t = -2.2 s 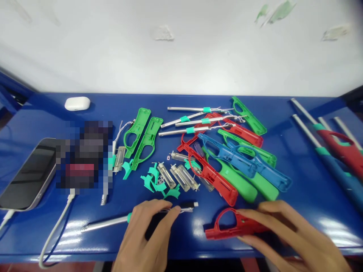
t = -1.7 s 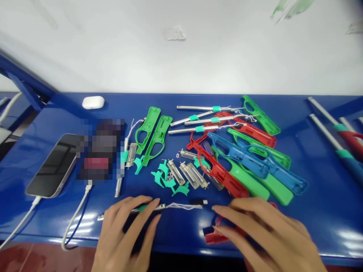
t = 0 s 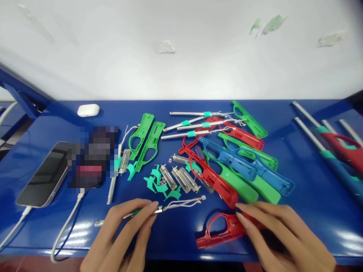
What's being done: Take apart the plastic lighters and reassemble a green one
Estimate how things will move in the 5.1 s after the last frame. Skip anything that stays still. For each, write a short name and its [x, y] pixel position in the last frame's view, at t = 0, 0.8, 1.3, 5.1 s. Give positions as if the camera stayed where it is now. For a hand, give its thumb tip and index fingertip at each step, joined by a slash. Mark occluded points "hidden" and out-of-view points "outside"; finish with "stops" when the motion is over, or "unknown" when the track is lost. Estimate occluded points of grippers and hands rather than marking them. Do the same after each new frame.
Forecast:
red lighter shell half: [234, 227] [241, 230] [220, 189] [246, 132]
metal nozzle tube with wires: [142, 212] [176, 170] [182, 128] hidden
blue utility lighter: [340, 171] [340, 171] [340, 171] [182, 222]
left hand: [142, 216]/[156, 206] [178, 172]/[198, 168] [183, 129]/[189, 124] [180, 229]/[196, 216]
right hand: [246, 212]/[238, 207] [248, 235]/[239, 225] [220, 201]/[220, 176] [267, 230]/[270, 242]

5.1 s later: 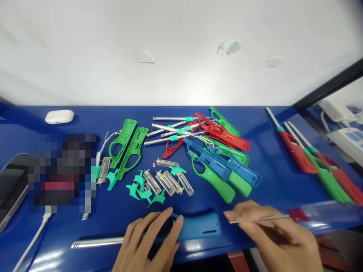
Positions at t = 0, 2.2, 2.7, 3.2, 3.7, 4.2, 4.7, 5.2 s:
blue utility lighter: [170, 229] hidden hidden hidden [171, 212] [166, 218] [164, 219] [167, 222]
screwdriver with purple and red handle: [301, 215] hidden hidden [232, 213] [242, 226] [256, 250] [263, 265] [273, 267]

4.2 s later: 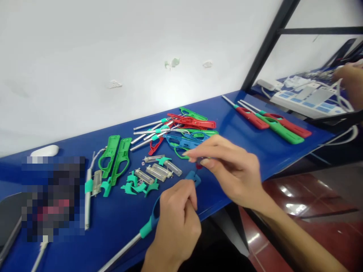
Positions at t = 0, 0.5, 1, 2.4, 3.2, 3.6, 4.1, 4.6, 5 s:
blue utility lighter: [163, 206] [163, 209] [165, 205] [167, 199] [173, 197] stops
screwdriver with purple and red handle: [200, 164] [202, 167] [210, 168] [211, 166] [208, 162] [209, 161] [205, 161] [209, 164] [209, 161]
left hand: [183, 198]/[190, 213] [185, 201]/[194, 216] [186, 201]/[194, 216] [178, 196]/[172, 189] [182, 192]/[178, 185] stops
right hand: [198, 159]/[182, 157] [202, 161]/[190, 169] [205, 159]/[197, 166] [200, 167]/[207, 165] [208, 149]/[196, 152] [207, 146]/[196, 147] [203, 154]/[193, 150] [203, 163]/[202, 163] [201, 161]/[197, 160]

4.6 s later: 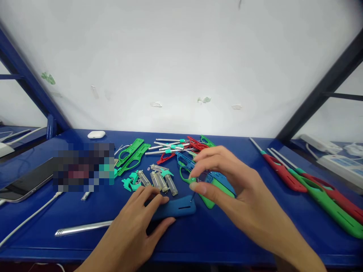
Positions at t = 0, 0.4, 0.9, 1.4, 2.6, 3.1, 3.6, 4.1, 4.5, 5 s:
screwdriver with purple and red handle: [199, 181] [199, 178] [199, 180] [199, 180] [194, 180] [199, 180] [198, 178] [196, 179] [196, 176] [217, 178]
left hand: [170, 214]/[171, 202] [171, 212]/[172, 202] [171, 213]/[172, 202] [170, 213]/[172, 201] [168, 219]/[169, 205] [176, 222]/[168, 203] [179, 222]/[166, 202] [168, 218]/[169, 203] [166, 216]/[169, 202] [166, 216]/[170, 202]
right hand: [194, 179]/[192, 177] [193, 176]/[188, 171] [192, 177]/[194, 177] [195, 174]/[198, 172] [189, 173]/[191, 178] [198, 179]/[200, 175] [199, 171]/[195, 164] [193, 172]/[194, 172] [193, 171]/[188, 167] [194, 178]/[192, 175]

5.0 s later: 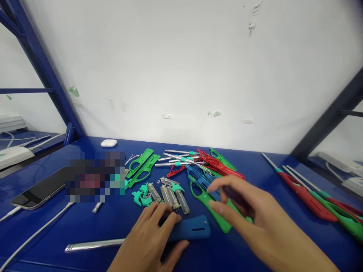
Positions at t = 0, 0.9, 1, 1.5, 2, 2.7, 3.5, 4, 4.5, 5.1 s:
blue utility lighter: [172, 233] [175, 233] [175, 233] [175, 232] [178, 233] [176, 238] [178, 228] [190, 246] [191, 236] [178, 216]
screwdriver with purple and red handle: [237, 199] [260, 227] [262, 229] [264, 233] [235, 209] [248, 231] [244, 232] hidden hidden [267, 209]
left hand: [177, 238]/[182, 222] [178, 238]/[182, 224] [178, 238]/[182, 225] [177, 238]/[181, 224] [180, 240]/[182, 224] [169, 247]/[186, 210] [161, 239]/[170, 210] [160, 246]/[173, 237] [158, 249]/[163, 222] [156, 228]/[171, 214]
right hand: [211, 198]/[209, 194] [202, 216]/[204, 220] [202, 214]/[207, 223] [207, 214]/[204, 223] [186, 195]/[188, 208] [206, 251]/[190, 225] [207, 235]/[202, 215] unknown

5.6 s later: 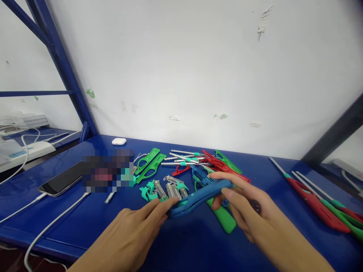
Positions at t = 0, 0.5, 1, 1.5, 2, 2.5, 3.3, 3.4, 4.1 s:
blue utility lighter: [184, 206] [182, 206] [181, 205] [182, 206] [183, 205] [182, 205] [180, 211] [180, 211] [181, 222]
screwdriver with purple and red handle: [254, 207] [240, 201] [231, 201] [232, 198] [236, 197] [237, 198] [229, 213] [230, 214] [233, 225]
left hand: [150, 222]/[175, 205] [152, 216]/[165, 216] [148, 224]/[159, 220] [152, 218]/[163, 218] [154, 215]/[169, 207] [160, 207]/[171, 203] [158, 201]/[163, 203] [159, 201]/[163, 203] [156, 216]/[165, 202]
right hand: [217, 186]/[212, 177] [213, 188]/[205, 181] [206, 185]/[201, 172] [211, 188]/[201, 175] [211, 187]/[203, 175] [214, 186]/[203, 175] [211, 205]/[201, 182] [212, 205]/[202, 183] [213, 219]/[213, 224]

